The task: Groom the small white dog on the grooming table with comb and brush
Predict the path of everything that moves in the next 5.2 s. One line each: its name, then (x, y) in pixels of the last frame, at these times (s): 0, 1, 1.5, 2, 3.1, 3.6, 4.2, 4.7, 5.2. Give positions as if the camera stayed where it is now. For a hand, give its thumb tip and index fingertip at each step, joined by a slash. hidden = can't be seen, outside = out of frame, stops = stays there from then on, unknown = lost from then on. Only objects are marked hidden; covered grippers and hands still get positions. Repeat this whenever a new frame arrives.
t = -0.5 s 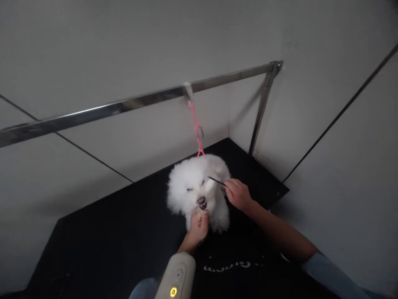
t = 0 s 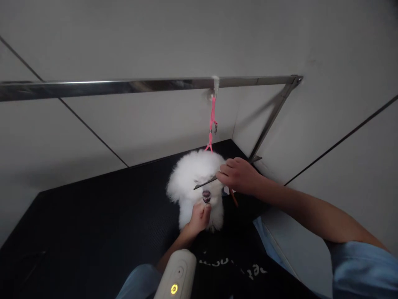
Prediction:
metal grooming comb: (213, 180) (216, 176) (221, 160) (211, 175) (225, 173) (222, 170) (207, 193) (199, 193) (208, 183)
left hand: (208, 203)/(206, 215) (207, 203)/(212, 209) (208, 205)/(206, 217) (207, 205)/(207, 216) (199, 205)/(194, 220) (204, 209)/(202, 221) (209, 207)/(206, 222) (210, 209)/(206, 223) (207, 212)/(206, 225)
right hand: (220, 180)/(221, 184) (225, 170)/(225, 175) (222, 166)/(223, 171) (218, 175)/(220, 179) (224, 184)/(219, 182) (225, 178)/(224, 181) (216, 178)/(220, 184) (206, 185)/(211, 190) (217, 177)/(220, 182)

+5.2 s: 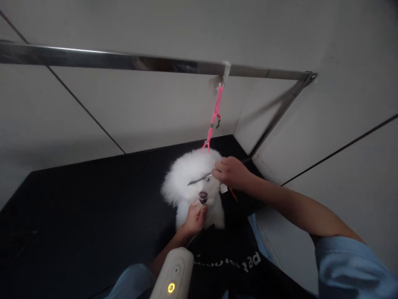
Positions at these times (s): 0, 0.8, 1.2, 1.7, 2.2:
small white dog: (194, 186) (199, 180) (203, 184) (197, 166) (194, 160)
metal grooming comb: (208, 177) (212, 185) (227, 173) (211, 197) (228, 183)
left hand: (205, 206)/(202, 218) (197, 202)/(191, 218) (184, 172)/(174, 184) (172, 150)/(165, 158) (166, 167)/(163, 176)
right hand: (217, 172)/(219, 177) (218, 191)/(213, 191) (223, 179)/(219, 177) (219, 198)/(216, 200) (220, 179)/(217, 178)

